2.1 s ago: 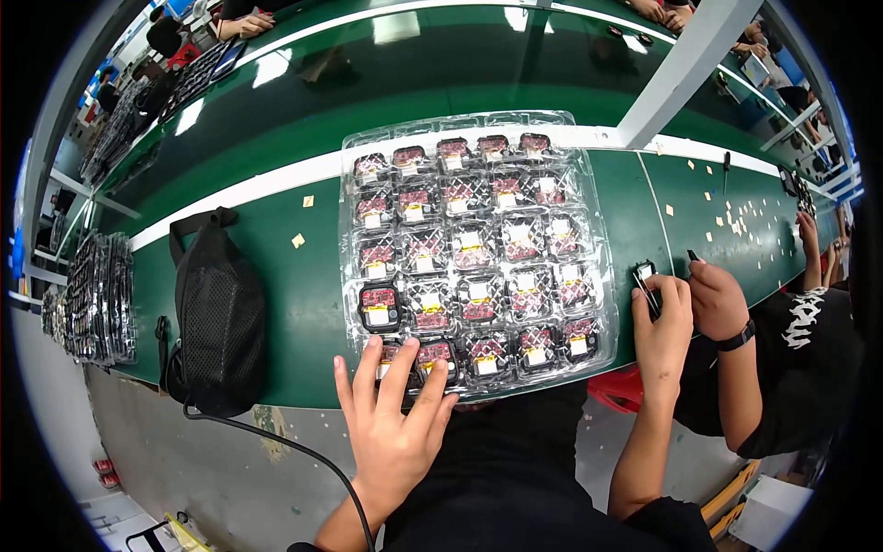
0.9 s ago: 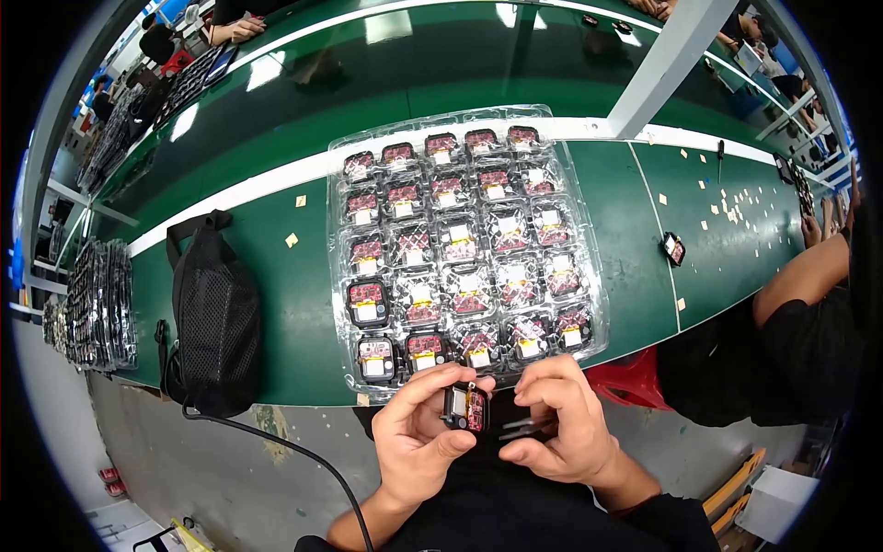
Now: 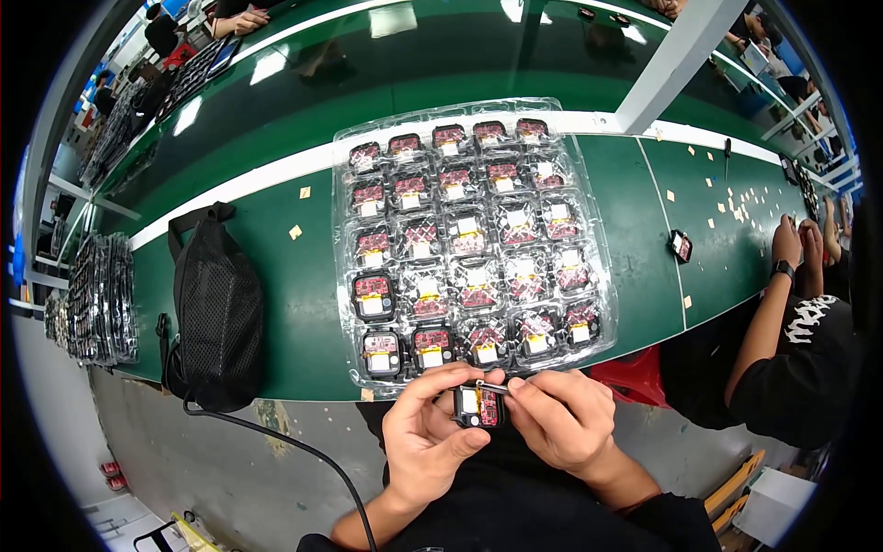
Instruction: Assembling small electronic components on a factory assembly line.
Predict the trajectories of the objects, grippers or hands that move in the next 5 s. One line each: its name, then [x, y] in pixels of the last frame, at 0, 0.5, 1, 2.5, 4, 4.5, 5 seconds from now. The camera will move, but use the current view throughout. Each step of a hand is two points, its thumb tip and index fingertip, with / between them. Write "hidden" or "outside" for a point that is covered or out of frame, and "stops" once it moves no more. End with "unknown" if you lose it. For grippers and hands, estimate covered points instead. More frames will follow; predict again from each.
black watch case with red circuit board: [477, 406] [479, 405] [483, 407] [481, 405] [488, 335] stops
black watch case with red circuit board: [680, 246] [680, 246] [680, 246] [680, 246] [666, 260] [642, 289] [589, 390]
metal tweezers: [502, 389] [502, 391] [506, 393] [501, 393] [654, 284] [641, 300] [609, 427]
left hand: [488, 445]/[462, 369] [490, 443]/[462, 371] [497, 443]/[473, 376] [493, 431]/[469, 363] [489, 382]/[489, 355] [491, 384]/[489, 354] [554, 438]/[539, 375]
right hand: [511, 394]/[515, 379] [510, 398]/[518, 384] [513, 400]/[518, 385] [514, 396]/[517, 389] [651, 281]/[666, 263] [634, 295]/[649, 287] [546, 423]/[603, 377]

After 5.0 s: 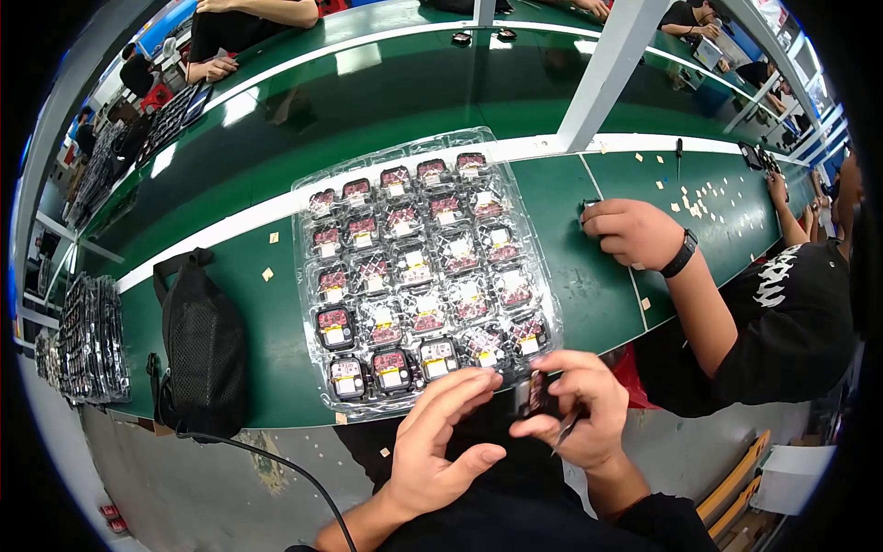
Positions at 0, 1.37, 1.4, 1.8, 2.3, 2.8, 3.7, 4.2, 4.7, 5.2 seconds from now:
black watch case with red circuit board: [531, 395] [445, 417] [445, 417] [444, 415] [451, 413] [499, 358] [487, 345] stops
black watch case with red circuit board: [589, 213] [589, 213] [589, 213] [589, 213] [589, 213] [598, 215] [593, 272] [459, 387] [444, 397] [448, 402]
metal tweezers: [566, 431] [481, 405] [480, 405] [480, 403] [485, 396] hidden hidden [528, 420] [485, 386] [484, 390]
left hand: [511, 444]/[490, 386] [425, 440]/[445, 385] [424, 439]/[445, 385] [433, 448]/[442, 385] [447, 446]/[439, 383] [518, 385]/[502, 372] [511, 392]/[507, 363] [464, 415]/[452, 351] [474, 437]/[438, 369] [478, 441]/[444, 373]
right hand: [504, 431]/[553, 384] [485, 411]/[490, 396] [485, 411]/[490, 397] [484, 412]/[490, 395] [493, 395]/[497, 382] [593, 243]/[611, 223] [590, 295]/[606, 277] [470, 441]/[506, 364] [497, 393]/[489, 375] [499, 394]/[491, 381]

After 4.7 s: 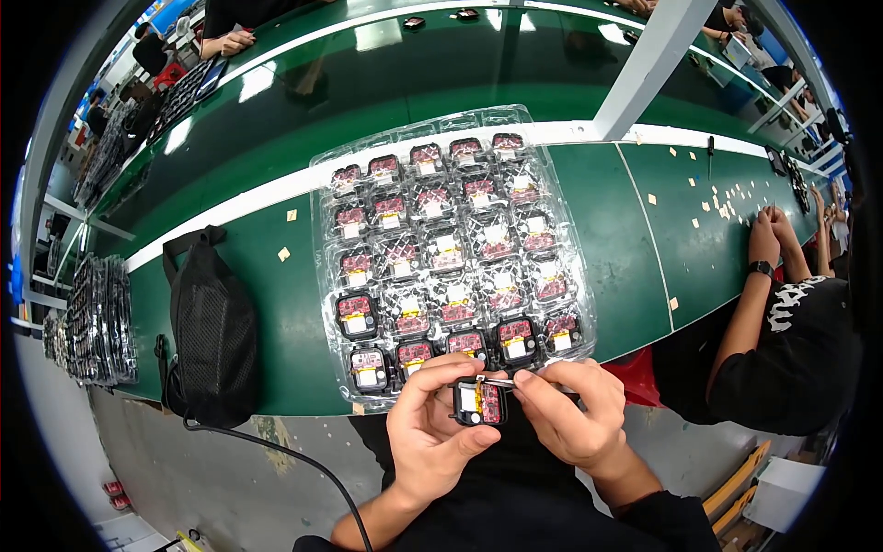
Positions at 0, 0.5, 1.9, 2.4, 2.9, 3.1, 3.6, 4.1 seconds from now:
black watch case with red circuit board: [479, 403] [482, 409] [480, 412] [484, 423] [553, 388] [565, 340] [562, 332] [560, 330]
metal tweezers: [513, 384] [512, 388] [506, 389] [513, 392] [578, 363] [582, 327] [568, 335] hidden
left hand: [501, 440]/[466, 365] [505, 443]/[472, 370] [508, 435]/[473, 370] [510, 449]/[478, 388] [537, 430]/[514, 394] [515, 402]/[495, 360] [510, 387]/[500, 350] [508, 381]/[501, 346]
right hand: [525, 391]/[519, 373] [526, 392]/[521, 380] [515, 396]/[515, 382] [517, 401]/[520, 383] [561, 381]/[571, 349] [573, 330]/[576, 311] [557, 345]/[569, 321] [539, 380]/[571, 310]

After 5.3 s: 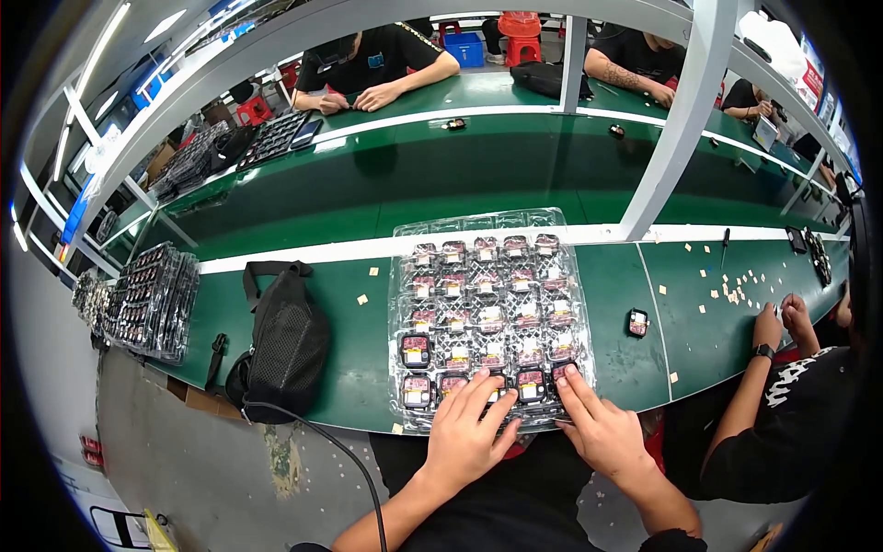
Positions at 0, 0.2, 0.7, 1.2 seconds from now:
left hand: [514, 422]/[513, 395] [520, 423]/[518, 396] [525, 431]/[528, 400] [555, 418]/[560, 384]
right hand: [564, 425]/[561, 383] [568, 427]/[571, 389] [630, 332]/[648, 319] [608, 364]/[623, 340]

